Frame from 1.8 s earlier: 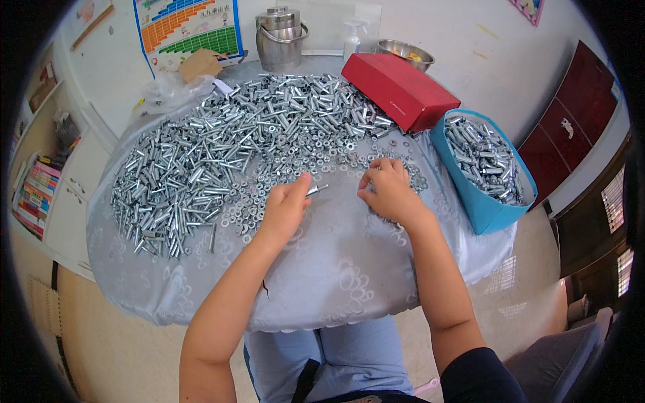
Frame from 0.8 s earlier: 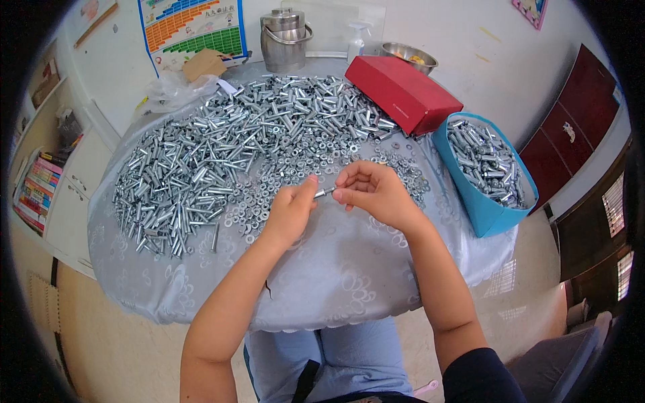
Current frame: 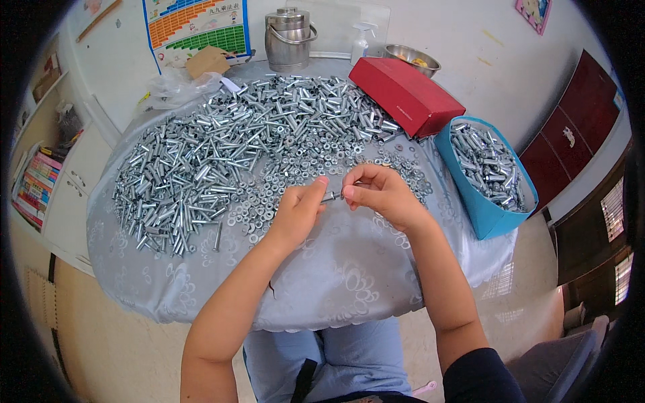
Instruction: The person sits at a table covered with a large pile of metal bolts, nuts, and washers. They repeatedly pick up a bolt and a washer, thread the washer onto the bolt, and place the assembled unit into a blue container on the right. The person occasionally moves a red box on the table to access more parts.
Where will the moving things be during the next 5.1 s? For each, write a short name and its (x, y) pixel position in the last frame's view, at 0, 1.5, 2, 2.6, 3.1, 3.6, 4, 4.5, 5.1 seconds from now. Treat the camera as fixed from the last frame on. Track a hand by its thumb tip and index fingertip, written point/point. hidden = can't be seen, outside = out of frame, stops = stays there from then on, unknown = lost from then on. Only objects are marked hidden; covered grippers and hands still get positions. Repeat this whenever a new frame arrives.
steel bolt with sleeve: (326, 197) (303, 186) (304, 186) (302, 184) (310, 188) (326, 196) (324, 196) (318, 190) (316, 191)
small steel washer: hidden hidden hidden (378, 181) (357, 172) (342, 189) (333, 192) hidden hidden
left hand: (322, 177)/(310, 213) (306, 165)/(288, 204) (306, 166)/(289, 203) (304, 165)/(288, 201) (309, 166)/(296, 202) (322, 172)/(309, 207) (323, 172)/(308, 207) (317, 172)/(299, 205) (315, 170)/(300, 204)
right hand: (346, 192)/(346, 187) (380, 172)/(382, 154) (386, 190)/(380, 180) (381, 188)/(380, 181) (359, 180)/(359, 175) (346, 188)/(345, 185) (339, 195)/(335, 186) (385, 168)/(387, 163) (383, 172)/(382, 158)

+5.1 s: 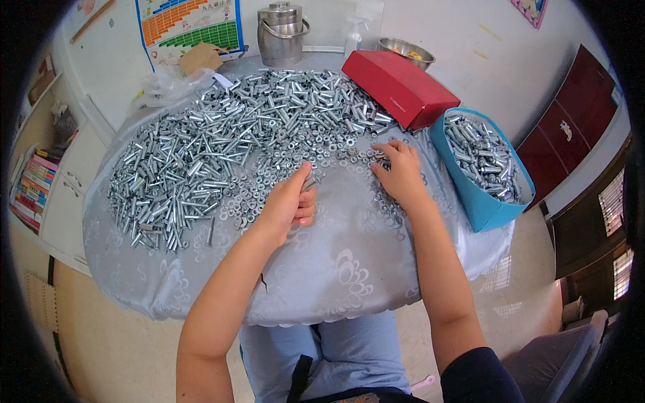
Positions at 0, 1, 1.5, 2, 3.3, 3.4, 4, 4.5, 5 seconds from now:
steel bolt with sleeve: (308, 183) (311, 183) (313, 185) (311, 185) (322, 195) stops
steel hex nut: hidden hidden (378, 159) (352, 159) (334, 195) (333, 195) (335, 195) (331, 195) (330, 198)
left hand: (308, 163)/(292, 197) (309, 162)/(292, 197) (310, 163)/(294, 199) (309, 164)/(294, 198) (316, 174)/(308, 210) (316, 174)/(309, 210) (318, 176)/(308, 210) (316, 176)/(309, 211) (315, 183)/(304, 211)
right hand: (377, 165)/(376, 151) (379, 162)/(378, 155) (381, 164)/(380, 156) (357, 165)/(356, 158) (331, 186)/(342, 211) (333, 184)/(341, 210) (329, 198)/(329, 197) (329, 200)/(331, 201) (327, 206)/(334, 212)

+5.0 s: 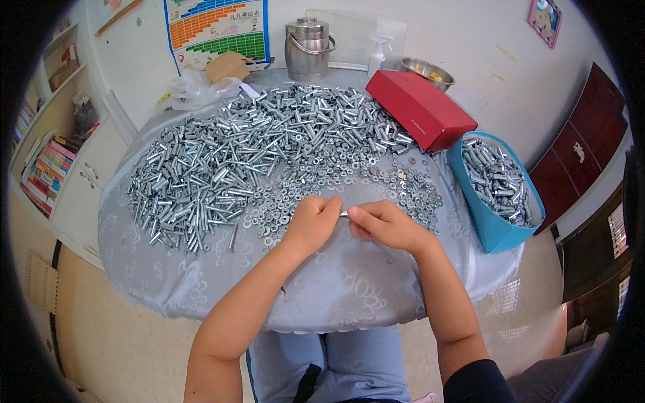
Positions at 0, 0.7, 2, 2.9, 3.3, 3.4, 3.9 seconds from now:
steel bolt with sleeve: (344, 214) (341, 213) (340, 212) (490, 146) hidden hidden hidden
left hand: (337, 199)/(324, 225) (335, 199)/(324, 223) (336, 195)/(325, 219) (341, 193)/(329, 210) stops
right hand: (348, 221)/(354, 227) (344, 219)/(348, 224) (346, 206)/(355, 229) (489, 150)/(465, 145) (440, 154)/(437, 161) (425, 159)/(423, 166) (406, 167)/(400, 171)

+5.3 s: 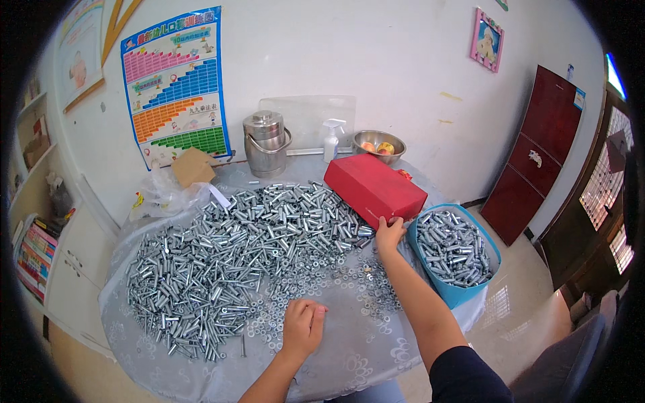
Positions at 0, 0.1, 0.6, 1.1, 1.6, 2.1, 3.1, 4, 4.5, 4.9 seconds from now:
red cardboard box: (375, 189) (374, 186) (371, 189) (371, 186) (363, 186) (298, 189) (203, 215) (210, 209) stops
left hand: (321, 310)/(324, 311) (320, 310)/(323, 311) (321, 308)/(322, 311) (320, 306)/(317, 309) (320, 305)/(316, 309) (319, 303)/(314, 308) (316, 303)/(313, 303) (313, 300)/(309, 304) stops
right hand: (380, 218)/(391, 220) (378, 209)/(390, 211) (392, 198)/(392, 202) (387, 189)/(386, 193) (394, 178)/(385, 186) (353, 175)/(335, 184) (230, 198)/(229, 204) (366, 209)/(373, 207) (373, 227)/(382, 223) (380, 234)/(389, 234)

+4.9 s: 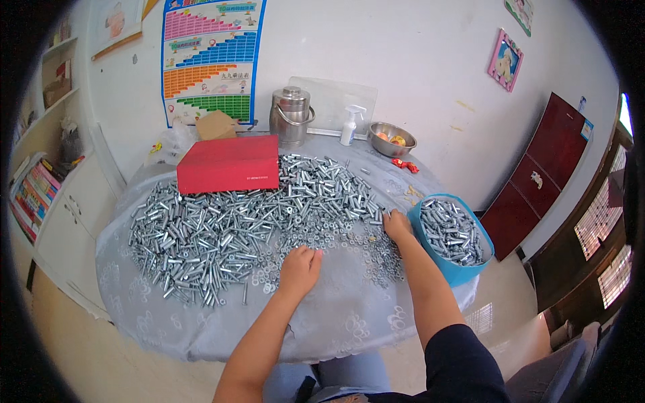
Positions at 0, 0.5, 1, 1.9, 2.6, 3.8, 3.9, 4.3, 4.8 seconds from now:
steel bolt: hidden hidden hidden (305, 258) (315, 251) (315, 258) (316, 258) (319, 257) (320, 263)
steel sleeve tube: hidden (368, 203) (344, 244) (338, 236) (332, 247) (329, 255) (325, 255) (325, 255) (322, 262)
pair of steel sleeve tubes: hidden (367, 213) (345, 257) (341, 257) (334, 262) (342, 259) (339, 256) (334, 264) (335, 264)
left hand: (320, 254)/(313, 261) (304, 244)/(299, 245) (267, 239)/(259, 236) (316, 254)/(315, 253) (315, 255)/(313, 251) (315, 255)/(312, 253) (315, 253)/(316, 256) (315, 252)/(321, 259) (317, 250)/(312, 274)
right hand: (384, 214)/(391, 216) (366, 202)/(363, 210) (342, 233)/(336, 239) (340, 234)/(335, 236) (337, 251)/(333, 241) (331, 262)/(325, 249) (329, 261)/(323, 249) (330, 254)/(324, 249) (337, 263)/(336, 256)

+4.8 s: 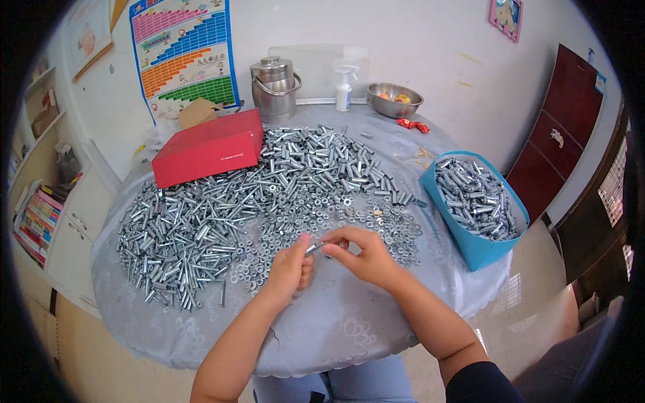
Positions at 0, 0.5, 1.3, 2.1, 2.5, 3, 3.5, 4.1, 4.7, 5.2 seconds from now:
steel bolt: (308, 251) (288, 243) (293, 245) (271, 238) (274, 235) (288, 244) (303, 250) (308, 255) stops
steel sleeve tube: (311, 249) (290, 241) (295, 243) (272, 236) (276, 233) (290, 243) (304, 249) (309, 254) stops
left hand: (303, 235)/(299, 265) (279, 229)/(286, 260) (284, 230)/(289, 261) (264, 224)/(266, 254) (268, 225)/(269, 253) (282, 231)/(281, 257) (298, 238)/(291, 262) (303, 240)/(299, 267) stops
right hand: (329, 249)/(328, 241) (376, 215)/(378, 211) (399, 201)/(400, 200) (392, 206)/(393, 204) (350, 235)/(350, 230) (369, 231)/(366, 225) (362, 232)/(362, 224) (365, 231)/(364, 224) (360, 240)/(361, 232) (359, 239)/(362, 233)

